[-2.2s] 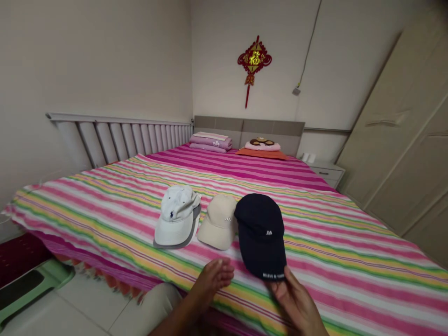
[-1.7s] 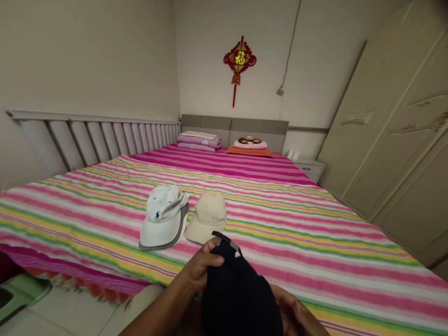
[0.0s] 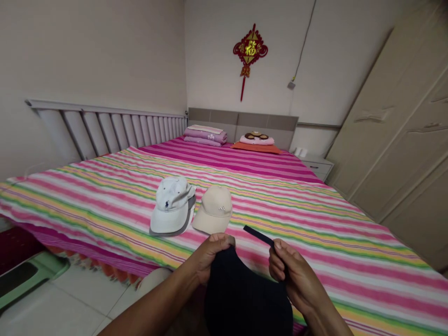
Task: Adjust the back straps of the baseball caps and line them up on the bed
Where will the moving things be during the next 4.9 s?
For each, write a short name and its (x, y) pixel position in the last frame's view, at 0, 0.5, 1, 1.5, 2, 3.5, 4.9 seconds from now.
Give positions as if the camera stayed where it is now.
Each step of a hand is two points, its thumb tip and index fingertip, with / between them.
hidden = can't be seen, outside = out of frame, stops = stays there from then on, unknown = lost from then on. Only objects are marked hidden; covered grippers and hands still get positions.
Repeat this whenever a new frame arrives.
navy baseball cap: (245, 297) (234, 289) (228, 279) (209, 271) (201, 263) (171, 200) (174, 200)
beige baseball cap: (214, 209) (214, 209) (214, 209) (214, 209) (214, 209) (214, 209) (249, 255)
left hand: (232, 244)/(229, 248) (222, 235)/(222, 240) (197, 261)/(207, 254) (178, 293)/(186, 272) (175, 279)/(179, 268) (160, 206)/(157, 199) (228, 279)/(234, 267)
right hand: (273, 241)/(279, 255) (264, 274)/(258, 274) (259, 246)/(258, 244) (245, 227)/(243, 226) (250, 233)/(246, 232) (254, 256)/(253, 259) (282, 250)/(274, 247)

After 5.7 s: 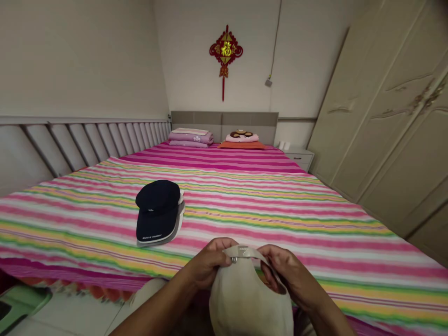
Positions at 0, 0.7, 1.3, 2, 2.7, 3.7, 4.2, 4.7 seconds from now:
beige baseball cap: (249, 295) (255, 310) (252, 306) (235, 291) (233, 273) (227, 256) (226, 256) (236, 250)
left hand: (231, 264)/(239, 254) (247, 264)/(247, 268) (243, 261)/(234, 262) (224, 228)/(222, 238) (203, 245)/(213, 238) unknown
right hand: (268, 255)/(260, 265) (257, 255)/(263, 265) (255, 251)/(263, 264) (261, 267)/(247, 261) (265, 233)/(263, 231) (252, 242)/(245, 245) (247, 245)/(240, 237) (258, 238)/(253, 237)

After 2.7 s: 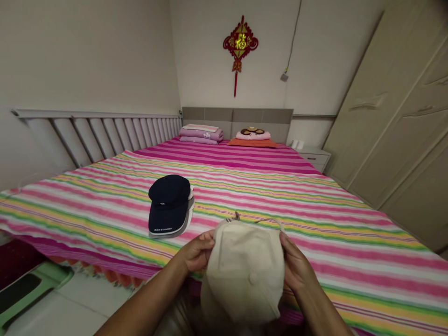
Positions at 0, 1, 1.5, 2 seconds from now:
beige baseball cap: (244, 273) (237, 256) (236, 256) (246, 250)
right hand: (278, 235)/(276, 232) (265, 243)/(257, 246) (259, 246)/(251, 237) (270, 239)/(264, 237)

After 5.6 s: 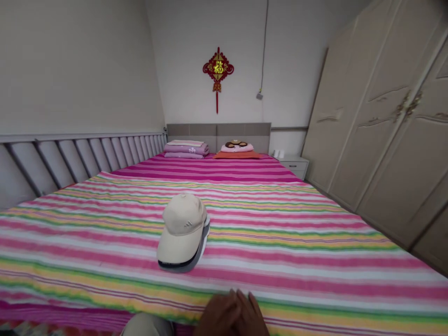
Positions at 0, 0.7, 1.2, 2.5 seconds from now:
left hand: (228, 319)/(242, 302) outside/(188, 301) (211, 313)/outside (200, 254)/(199, 289)

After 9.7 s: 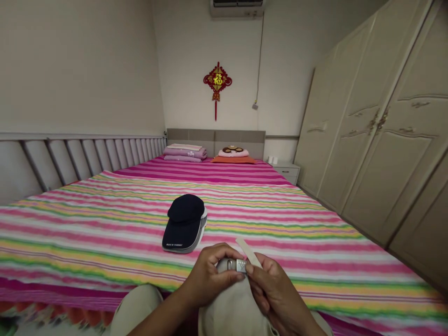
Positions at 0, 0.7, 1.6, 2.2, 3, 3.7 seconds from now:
beige baseball cap: (231, 306) (230, 300) (231, 295) (229, 300) stops
left hand: (243, 275)/(242, 260) (230, 255)/(233, 253) (237, 261)/(238, 252) (239, 268)/(240, 258) (238, 268)/(240, 258) (237, 273)/(238, 262)
right hand: (246, 257)/(244, 268) (251, 260)/(257, 287) (242, 257)/(249, 272) (242, 258)/(247, 272) (242, 263)/(249, 275) (244, 266)/(247, 279)

